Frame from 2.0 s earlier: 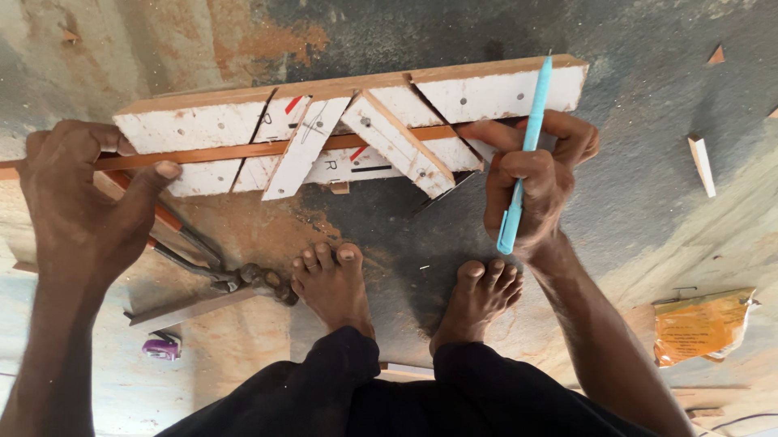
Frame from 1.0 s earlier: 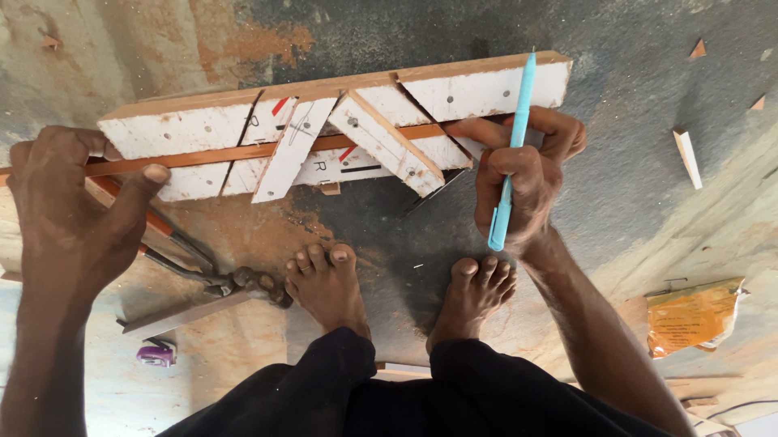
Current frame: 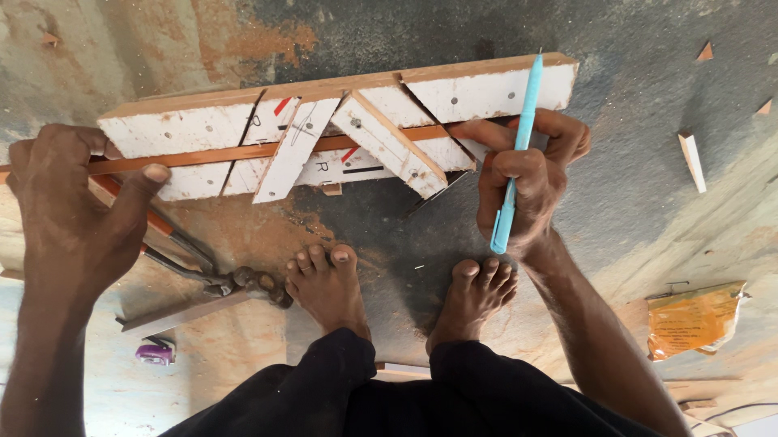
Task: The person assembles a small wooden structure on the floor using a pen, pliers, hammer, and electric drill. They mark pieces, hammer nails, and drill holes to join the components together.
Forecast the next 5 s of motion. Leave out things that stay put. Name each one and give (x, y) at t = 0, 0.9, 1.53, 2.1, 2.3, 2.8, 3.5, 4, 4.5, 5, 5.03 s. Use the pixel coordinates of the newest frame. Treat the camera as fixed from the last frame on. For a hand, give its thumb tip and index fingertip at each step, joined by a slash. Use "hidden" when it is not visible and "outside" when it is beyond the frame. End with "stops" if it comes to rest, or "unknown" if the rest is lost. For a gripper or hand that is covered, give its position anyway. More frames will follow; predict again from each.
white wooden miter jig: (340, 136) (341, 135) (340, 135) (338, 136) (339, 137) (339, 137) (363, 80) stops
long orange wooden strip: (213, 155) (215, 154) (215, 157) (215, 158) (214, 158) (214, 159) (210, 87) (206, 78) (200, 79) stops
light blue pen: (519, 152) (520, 152) (592, 156) (583, 128) (582, 126) (580, 126) (640, 93) stops
left hand: (161, 172)/(109, 172) (160, 178)/(107, 174) (154, 177)/(105, 173) (163, 180)/(109, 174) (162, 178)/(109, 178) (160, 180)/(109, 177) (152, 97)/(95, 79) (136, 105)/(87, 82) (136, 102)/(87, 87) (142, 100)/(86, 89) (143, 99)/(86, 89)
right hand: (481, 141)/(494, 171) (483, 142)/(495, 172) (510, 163)/(551, 175) (502, 152)/(546, 154) (500, 149)/(548, 153) (499, 150)/(545, 151) (548, 123)/(609, 106) (538, 124)/(606, 107) stops

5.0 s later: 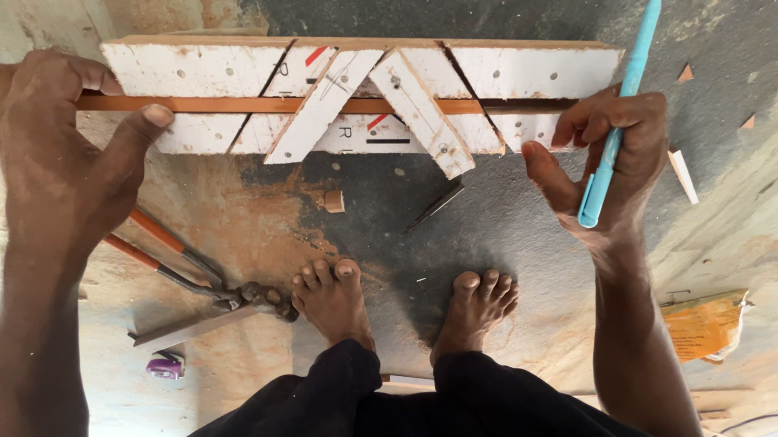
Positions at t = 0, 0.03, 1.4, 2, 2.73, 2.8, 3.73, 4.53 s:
white wooden miter jig: (363, 101) (363, 101) (363, 98) (361, 96) (362, 98) (362, 98) (362, 98) (392, 90)
long orange wooden strip: (209, 104) (209, 106) (203, 108) (198, 108) (109, 94) stops
light blue pen: (624, 109) (624, 109) (674, 152) (500, 142) (731, 216) (665, 205) (552, 229) (552, 229)
orange-handled pincers: (174, 261) (174, 261) (174, 261) (174, 261) (174, 261) (174, 261) (496, 364) (554, 237)
left hand: (157, 125)/(106, 117) (158, 124)/(106, 117) (157, 124)/(107, 109) (168, 120)/(112, 116) (156, 166)/(74, 139) (158, 181)/(68, 165) (474, 411)/(504, 400) (421, 140)/(383, 53)
right hand: (531, 141)/(597, 121) (531, 142)/(596, 121) (667, 176)/(647, 78) (466, 126)/(460, 79) (623, 200)/(613, 201) (591, 212)/(600, 227) outside outside

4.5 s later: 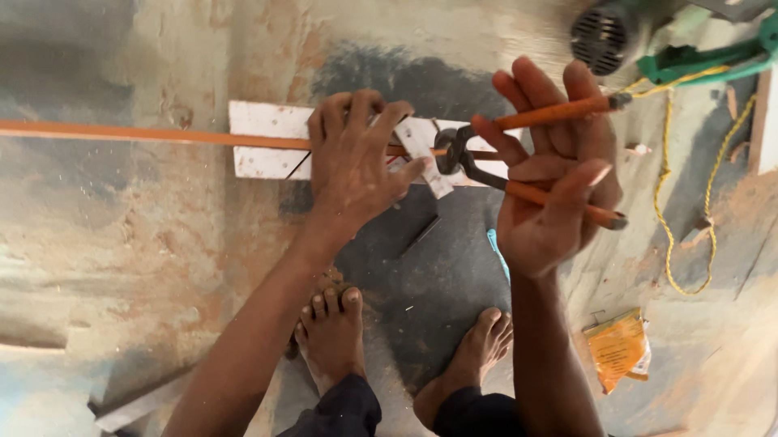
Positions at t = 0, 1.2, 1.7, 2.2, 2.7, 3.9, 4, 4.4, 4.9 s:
white wooden miter jig: (401, 143) (382, 145) (393, 144) (388, 138) (387, 135) (383, 146) stops
orange-handled pincers: (517, 155) (463, 145) (475, 151) (454, 116) (399, 107) (436, 151) (429, 158) (414, 224) (432, 153)
left hand: (422, 168)/(403, 117) (420, 171)/(404, 104) (421, 170)/(401, 94) (434, 165)/(374, 68) (419, 137)/(357, 68) (413, 149)/(360, 78) (417, 139)/(359, 78) (422, 121)/(360, 81) (422, 128)/(359, 82)
right hand: (609, 171)/(578, 85) (573, 161)/(519, 132) (589, 208)/(540, 172) (556, 148)/(511, 106) (389, 148)/(414, 140) (410, 183)/(433, 189) (401, 188)/(424, 194) (415, 258)/(406, 248) (431, 189)/(451, 177)

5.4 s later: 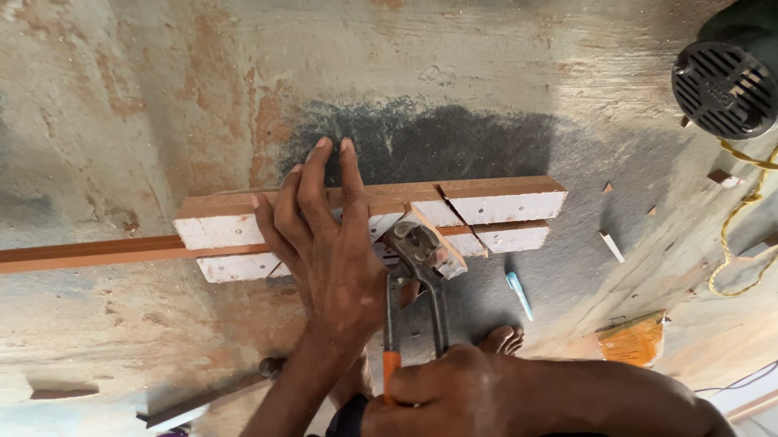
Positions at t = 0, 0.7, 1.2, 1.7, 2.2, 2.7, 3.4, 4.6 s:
white wooden miter jig: (381, 229) (380, 229) (382, 246) (407, 248) (401, 266) (415, 253) (418, 233) (419, 234)
orange-handled pincers: (415, 337) (419, 335) (406, 326) (550, 318) (624, 315) (583, 304) stops
left hand: (436, 240)/(343, 154) (400, 220)/(339, 149) (424, 233)/(348, 156) (420, 280)/(423, 225) (412, 272)/(415, 238) (416, 250)/(413, 218) (406, 235)/(409, 201) (414, 234)/(406, 199)
right hand: (406, 428)/(396, 412) outside/(415, 419) outside (627, 409)/(604, 365) (560, 314)/(570, 303) (513, 325)/(543, 292) (444, 275)/(467, 253) (441, 271)/(464, 254)

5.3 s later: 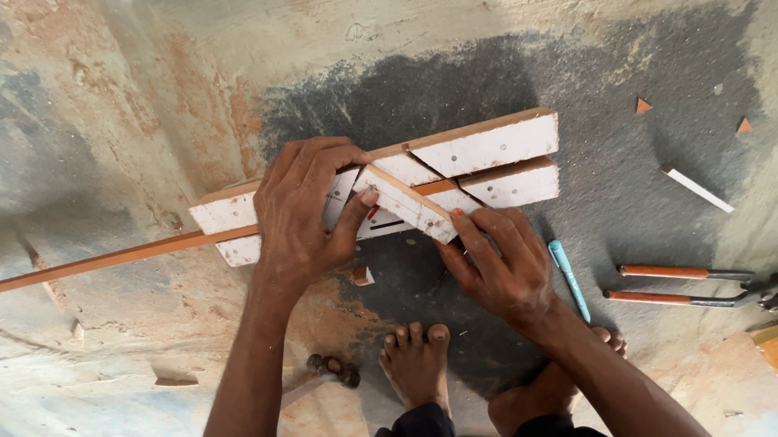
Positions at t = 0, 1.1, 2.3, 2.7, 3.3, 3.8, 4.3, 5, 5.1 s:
white wooden miter jig: (381, 192) (382, 203) (379, 198) (371, 204) stops
wooden-handled hammer: (299, 391) (299, 391) (299, 407) outside (563, 427) (552, 271) (588, 209) (515, 229) (509, 231)
left hand: (377, 189)/(359, 159) (366, 195)/(352, 175) (377, 193)/(356, 166) (374, 195)/(360, 166) (374, 203)/(357, 174) (371, 196)/(354, 167) (370, 204)/(357, 178) (371, 198)/(359, 172) (371, 198)/(359, 171)
right hand: (441, 243)/(456, 217) (339, 432)/(307, 397) (293, 419)/(283, 407) outside (517, 402)/(527, 388) (528, 314)/(534, 298) (564, 283)/(576, 287) (524, 289)/(548, 275) (524, 291)/(546, 269)

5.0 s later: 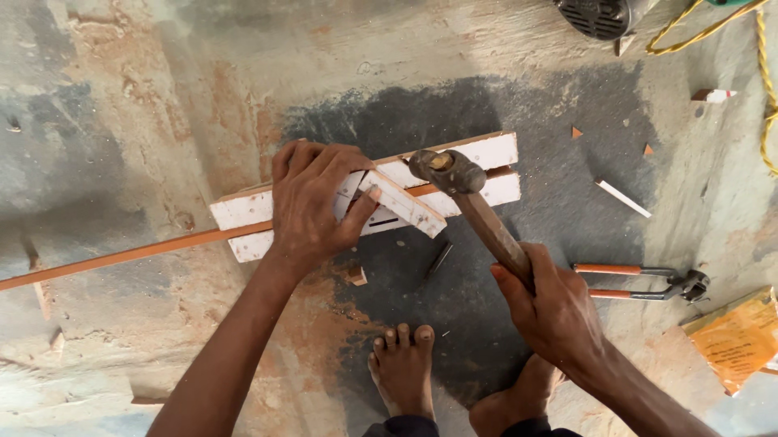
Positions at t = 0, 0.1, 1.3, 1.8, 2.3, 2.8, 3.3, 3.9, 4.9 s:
white wooden miter jig: (374, 198) (375, 198) (359, 200) (363, 209) (344, 221) (344, 214) stops
wooden-handled hammer: (489, 228) (484, 229) (453, 250) (517, 204) (495, 209) (481, 223) (442, 200) (444, 209) (504, 221)
left hand: (376, 193)/(367, 171) (377, 192)/(368, 171) (373, 195)/(364, 173) (364, 202)/(351, 178) (371, 219)/(328, 177) (388, 203)/(339, 182) stops
right hand: (499, 274)/(516, 264) (498, 275)/(515, 258) (468, 270)/(489, 256) (516, 263)/(536, 254) (497, 264)/(515, 260) (493, 270)/(513, 250) (456, 250)/(468, 253) (462, 258)/(478, 255) (505, 259)/(525, 240)

